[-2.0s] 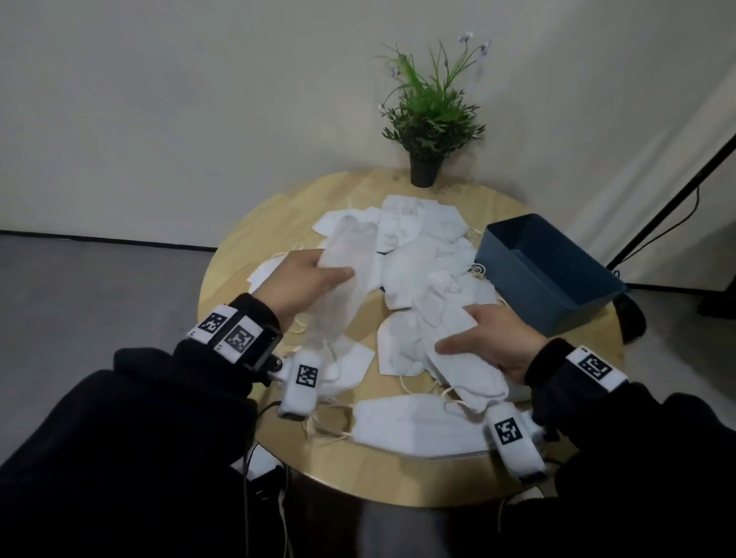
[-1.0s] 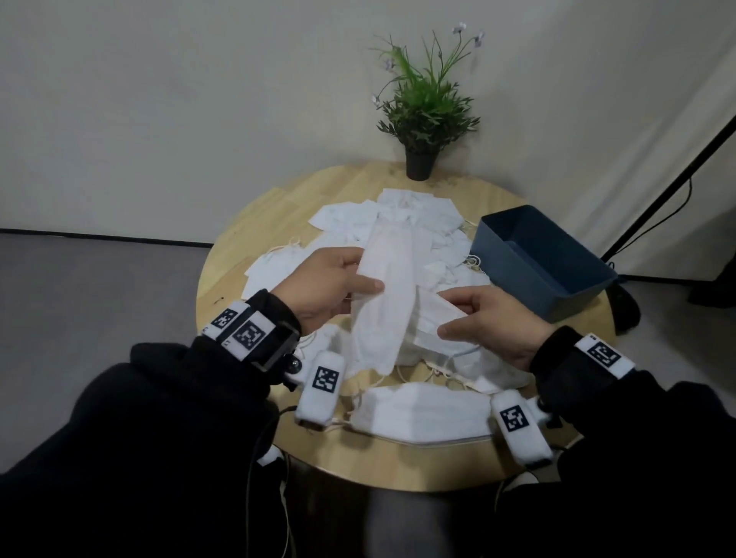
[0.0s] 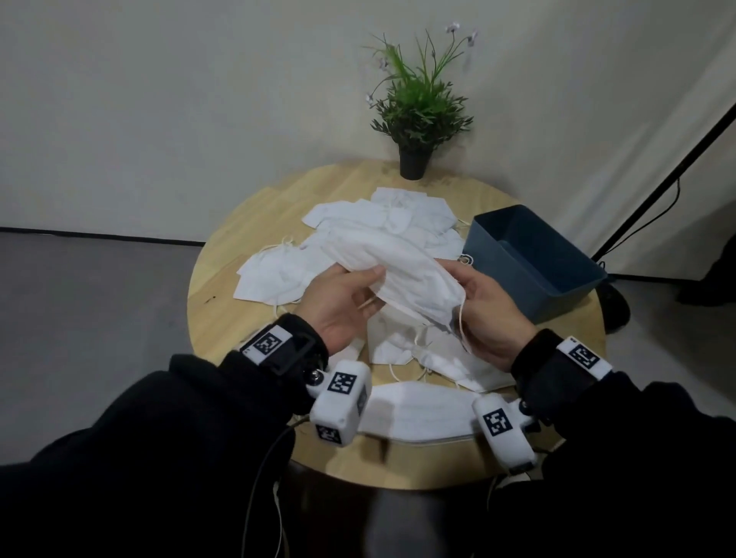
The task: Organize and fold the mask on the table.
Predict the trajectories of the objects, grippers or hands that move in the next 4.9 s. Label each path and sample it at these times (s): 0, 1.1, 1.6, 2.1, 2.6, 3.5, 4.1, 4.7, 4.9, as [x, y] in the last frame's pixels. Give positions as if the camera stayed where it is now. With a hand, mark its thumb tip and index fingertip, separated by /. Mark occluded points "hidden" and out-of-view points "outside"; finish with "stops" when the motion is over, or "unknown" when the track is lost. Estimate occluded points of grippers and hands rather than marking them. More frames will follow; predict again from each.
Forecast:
white fish-shaped mask: [393, 269] [387, 261] [421, 284] [417, 402] [413, 405] hidden hidden hidden hidden
white fish-shaped mask: [408, 285] [392, 271] [421, 289] [417, 407] hidden hidden hidden hidden hidden
stack of white fish-shaped masks: [419, 412] [419, 412] [419, 412] [419, 412] [412, 411] [414, 417] [409, 394] [366, 380] [377, 379]
left hand: [385, 273]/[378, 262] [315, 238]/[311, 215] [294, 260]/[299, 244] [313, 390]/[316, 375] [369, 426]/[361, 364] [384, 460]/[400, 390] [396, 419]/[391, 376] [361, 390]/[359, 377] [367, 389]/[369, 378]
right hand: [427, 310]/[417, 271] [486, 286]/[485, 288] [541, 283]/[540, 278] [527, 390]/[507, 382] [453, 421]/[444, 357] [464, 446]/[442, 401] [418, 414]/[419, 392] [472, 353]/[473, 362] [489, 335]/[495, 339]

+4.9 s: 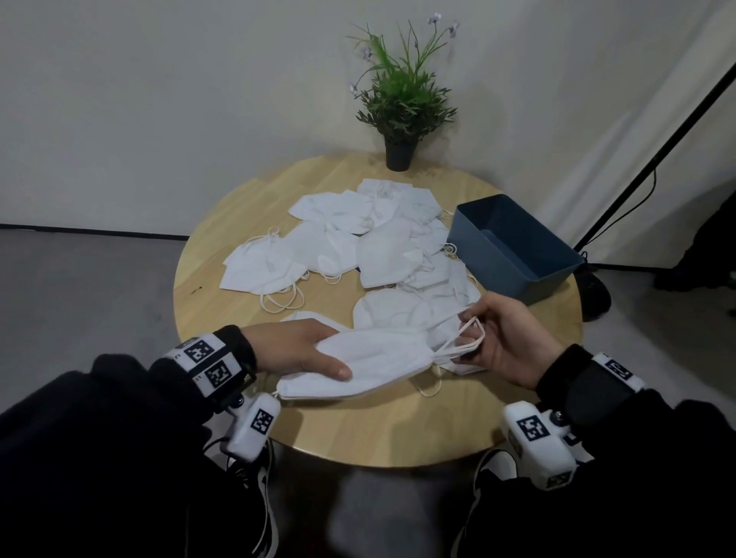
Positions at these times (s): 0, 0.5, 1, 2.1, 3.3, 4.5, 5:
stack of white fish-shaped masks: [361, 362] [368, 391] [359, 390] stops
white fish-shaped mask: hidden hidden hidden [445, 257] [421, 225] [493, 227] [478, 235]
left hand: [351, 371]/[354, 362] [355, 405]/[356, 359] [277, 306]/[293, 296] [311, 236]/[303, 205] [342, 258]/[341, 255] [331, 163]/[336, 160] [405, 200]/[394, 167]
right hand: [468, 318]/[473, 321] [460, 338]/[463, 340] [439, 320]/[410, 300] [459, 230]/[479, 201] [420, 207]/[434, 198] [510, 213]/[509, 199] [495, 217]/[489, 206]

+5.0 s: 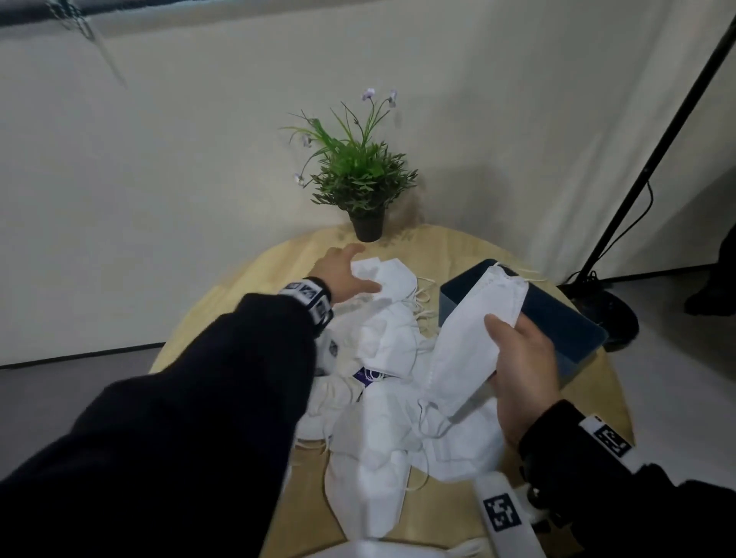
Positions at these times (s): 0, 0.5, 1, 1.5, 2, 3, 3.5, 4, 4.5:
white fish-shaped mask: [471, 342] [471, 348] [459, 349] [501, 354] [472, 355] [455, 351] [430, 396] [416, 390] [390, 407]
white fish-shaped mask: hidden hidden hidden hidden hidden [407, 335] [326, 321] [327, 363] [289, 374]
white folded KN95 mask: hidden hidden [264, 226] [261, 267] stops
bunch of white KN95 masks: [385, 280] [390, 245] [305, 284] [312, 297] [299, 251] [347, 246] stops
left hand: [380, 290]/[361, 252] [366, 258]/[359, 239] [274, 234]/[257, 210] [296, 334]/[251, 297] [247, 247]/[254, 235] [384, 318]/[384, 314] [307, 335]/[303, 349] [320, 368]/[330, 356] [277, 380]/[284, 362]
right hand: [488, 316]/[477, 304] [484, 321]/[472, 312] [470, 326]/[457, 314] [504, 324]/[496, 323] [430, 396]/[447, 404] [445, 401]/[459, 410] [433, 364]/[427, 364] [437, 358]/[427, 350] [406, 399]/[399, 386]

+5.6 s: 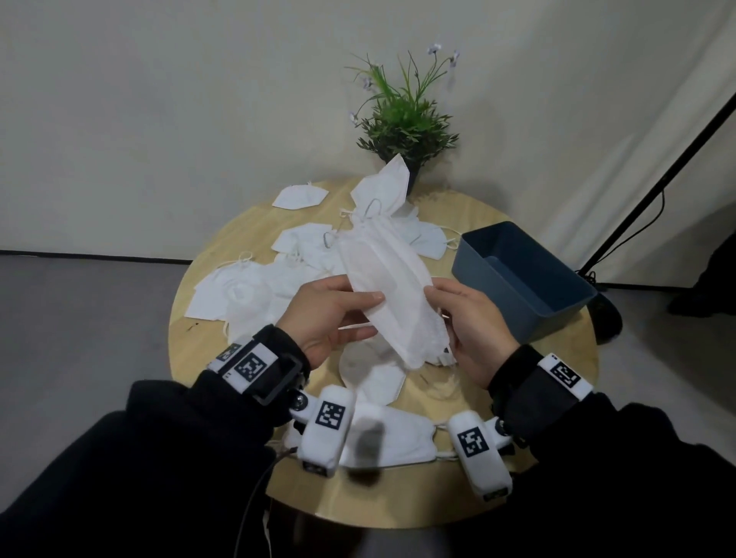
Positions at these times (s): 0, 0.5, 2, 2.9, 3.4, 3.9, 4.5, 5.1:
stack of white fish-shaped masks: [370, 435] [370, 435] [370, 435] [368, 432] [364, 435] [385, 408] [379, 399] [380, 386]
white fish-shaped mask: [411, 293] [408, 323] [382, 363] hidden hidden hidden hidden hidden
white fish-shaped mask: [391, 293] [346, 232] [382, 359] [366, 431] hidden hidden hidden hidden
left hand: [381, 301]/[380, 291] [323, 231]/[330, 225] [247, 351]/[252, 311] [324, 490]/[356, 393] [349, 464]/[342, 417] [361, 441]/[368, 388] [368, 406]/[369, 383] [379, 386]/[382, 371]
right hand: [423, 293]/[412, 298] [422, 317]/[420, 310] [506, 354]/[504, 343] [404, 486]/[386, 393] [418, 460]/[403, 421] [389, 450]/[400, 406] [419, 407]/[431, 402] [482, 322]/[501, 334]

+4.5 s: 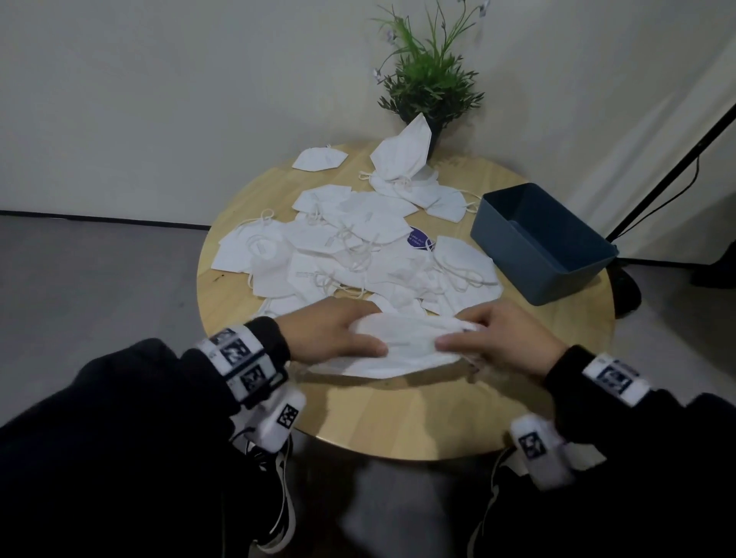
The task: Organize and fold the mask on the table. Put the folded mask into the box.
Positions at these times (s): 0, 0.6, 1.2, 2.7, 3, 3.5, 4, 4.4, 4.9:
stack of white fish-shaped masks: [397, 345] [402, 332] [415, 261] [505, 252] [486, 260] [451, 285] [393, 144] [425, 154] [589, 193]
dark blue plastic box: [541, 242] [541, 242] [541, 242] [541, 242] [541, 242] [541, 242] [531, 232] [510, 257] [498, 275]
left hand: [387, 347]/[387, 329] [398, 329]/[400, 318] [412, 262]/[410, 247] [432, 281]/[429, 296] [421, 299]/[431, 308] [424, 313]/[445, 293] [398, 209]/[407, 190] [407, 217]/[407, 192] [513, 227]/[519, 204]
right hand: [436, 350]/[448, 347] [501, 274]/[520, 284] [452, 283]/[436, 232] [508, 223]/[509, 211] [502, 226]/[502, 211] [478, 235]/[467, 229] [502, 226]/[519, 211] [511, 275]/[494, 268] [508, 293]/[496, 286]

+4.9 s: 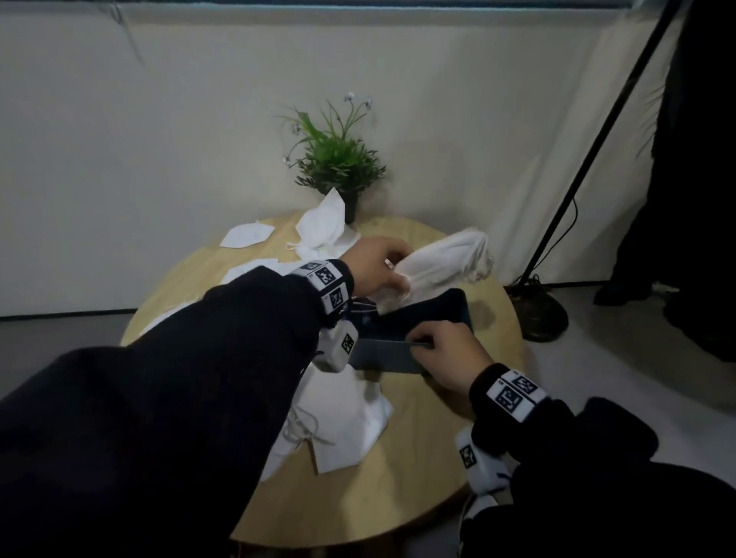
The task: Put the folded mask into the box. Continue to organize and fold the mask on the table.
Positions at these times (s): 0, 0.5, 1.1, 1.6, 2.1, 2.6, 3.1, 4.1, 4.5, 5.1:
stack of white fish-shaped masks: [432, 268] [441, 273] [433, 311] [413, 309] [397, 316] stops
dark blue plastic box: [405, 333] [413, 331] [414, 327] [407, 327] [406, 325] [441, 320] [431, 322] stops
white folded KN95 mask: hidden hidden hidden [333, 394] [333, 394] [333, 394] [324, 398] [369, 338] [368, 311] [310, 312]
white folded KN95 mask: hidden hidden hidden hidden hidden hidden [280, 380] [306, 338] [304, 271] [306, 311]
left hand: [409, 288]/[412, 266] [396, 298]/[396, 274] [391, 304]/[397, 286] [362, 296]/[372, 300] [347, 336]/[348, 337] [364, 337]/[367, 318] [277, 397]/[274, 373] [290, 337]/[308, 309] [281, 279]/[290, 276] [279, 319]/[275, 283]
right hand: [415, 349]/[406, 343] [424, 339]/[417, 346] [419, 334]/[417, 342] [414, 325]/[419, 323] [394, 323]/[411, 341] [410, 306]/[408, 313] [345, 442]/[351, 384] [381, 356]/[383, 329] [366, 334]/[368, 315] [370, 306]/[373, 318]

